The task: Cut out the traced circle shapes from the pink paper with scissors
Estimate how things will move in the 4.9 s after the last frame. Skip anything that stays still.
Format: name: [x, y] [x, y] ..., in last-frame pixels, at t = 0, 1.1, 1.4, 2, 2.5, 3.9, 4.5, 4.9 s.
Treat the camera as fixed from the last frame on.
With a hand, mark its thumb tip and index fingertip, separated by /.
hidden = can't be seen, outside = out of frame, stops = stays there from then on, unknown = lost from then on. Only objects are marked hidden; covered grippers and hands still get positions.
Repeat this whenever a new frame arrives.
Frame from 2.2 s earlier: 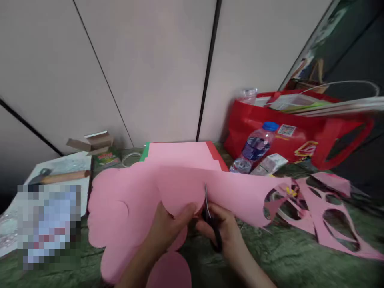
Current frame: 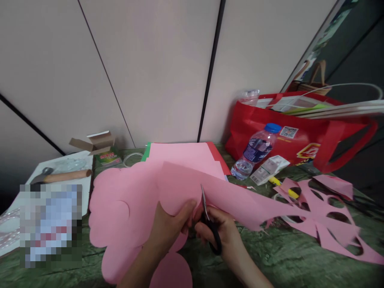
left hand: [194, 199]/[186, 225] [195, 205]/[186, 222] [193, 204]/[186, 220] [192, 203]/[181, 220] [190, 198]/[184, 223] [199, 206]/[195, 222] stops
right hand: [191, 226]/[196, 227] [195, 223]/[198, 220] [194, 222]/[199, 221] [192, 224]/[200, 224] [195, 222]/[198, 223] [192, 229]/[198, 213] [193, 227]/[195, 215] [193, 226]/[196, 217]

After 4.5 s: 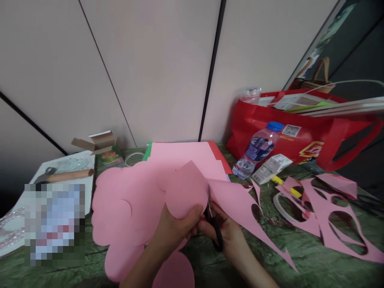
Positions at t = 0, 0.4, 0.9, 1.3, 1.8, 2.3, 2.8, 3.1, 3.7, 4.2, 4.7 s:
left hand: [202, 207]/[197, 223] [202, 207]/[198, 222] [199, 206]/[196, 224] [197, 205]/[194, 224] [194, 204]/[189, 225] [193, 204]/[188, 224] [196, 200]/[189, 224] [202, 205]/[198, 221] [201, 205]/[196, 217] [198, 204]/[193, 218] [196, 205]/[190, 223]
right hand: [195, 226]/[197, 214] [195, 225]/[198, 216] [194, 226]/[198, 213] [195, 227]/[201, 218] [193, 224]/[200, 218] [195, 221]/[199, 222] [193, 225]/[196, 221] [196, 224]/[198, 220] [195, 223]/[198, 220] [195, 222]/[199, 222] [195, 221]/[199, 224]

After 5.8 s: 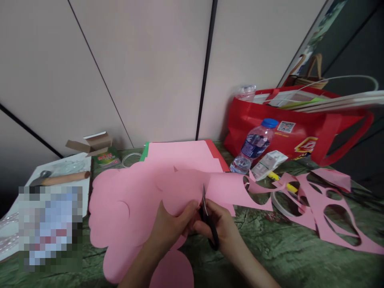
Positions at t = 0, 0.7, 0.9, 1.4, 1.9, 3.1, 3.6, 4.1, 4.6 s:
right hand: [193, 226]/[193, 216] [190, 228]/[195, 218] [190, 230]/[195, 219] [190, 226]/[197, 220] [193, 227]/[198, 222] [192, 224]/[196, 222] [188, 225]/[194, 225] [192, 223]/[195, 220] [192, 224]/[194, 220]

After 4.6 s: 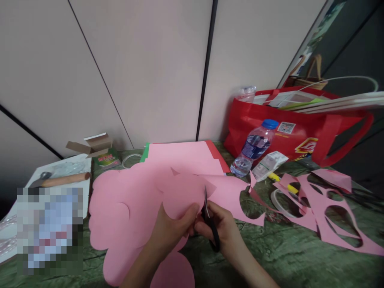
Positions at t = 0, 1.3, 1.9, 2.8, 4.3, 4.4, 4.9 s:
left hand: [198, 204]/[195, 224] [194, 203]/[189, 228] [191, 199]/[190, 226] [195, 202]/[188, 227] [193, 203]/[187, 226] [193, 202]/[187, 225] [193, 198]/[184, 225]

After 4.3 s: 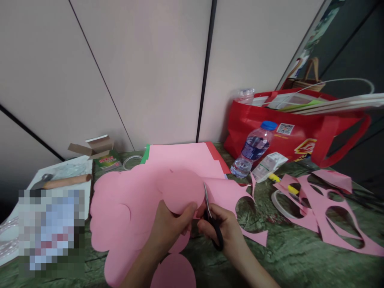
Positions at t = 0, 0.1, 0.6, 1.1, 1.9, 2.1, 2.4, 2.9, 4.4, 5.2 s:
pink paper sheet with cut-out holes: [223, 197] [224, 197] [222, 198] [223, 196] [223, 196] [223, 196] [223, 196] [223, 196] [219, 187] [209, 177]
left hand: [194, 204]/[188, 227] [194, 204]/[188, 227] [194, 200]/[185, 226] [195, 205]/[188, 219] [194, 203]/[189, 219] [195, 201]/[185, 226] [195, 203]/[187, 226] [194, 200]/[185, 225] [193, 199]/[188, 226] [194, 201]/[189, 231]
right hand: [194, 220]/[201, 223] [193, 220]/[201, 224] [195, 221]/[200, 226] [193, 222]/[200, 219] [195, 219]/[196, 216] [194, 221]/[198, 218] [196, 220]/[197, 217] [195, 219]/[200, 221] [195, 219]/[199, 205] [196, 220]/[200, 213]

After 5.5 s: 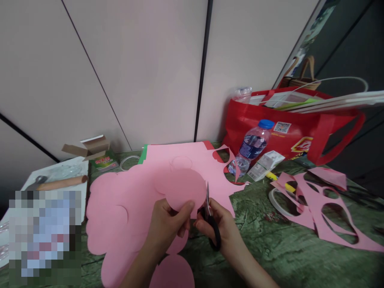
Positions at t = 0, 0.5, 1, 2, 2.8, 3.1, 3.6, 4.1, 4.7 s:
black-handled scissors: [208, 215] [209, 215] [211, 213] [219, 205] [210, 203] [209, 205] stops
pink paper circle: [185, 190] [185, 191] [186, 191] [157, 181] [151, 183] stops
left hand: [193, 202]/[187, 231] [192, 202]/[188, 232] [192, 201]/[189, 232] [164, 189]/[166, 194] [166, 190]/[168, 188] [169, 190]/[171, 188] [169, 187]/[170, 183] [171, 186]/[171, 187] [173, 186]/[173, 186]
right hand: [194, 220]/[199, 214] [194, 219]/[200, 215] [195, 214]/[200, 213] [204, 201]/[208, 199] [206, 195]/[202, 196] [204, 194]/[201, 200] stops

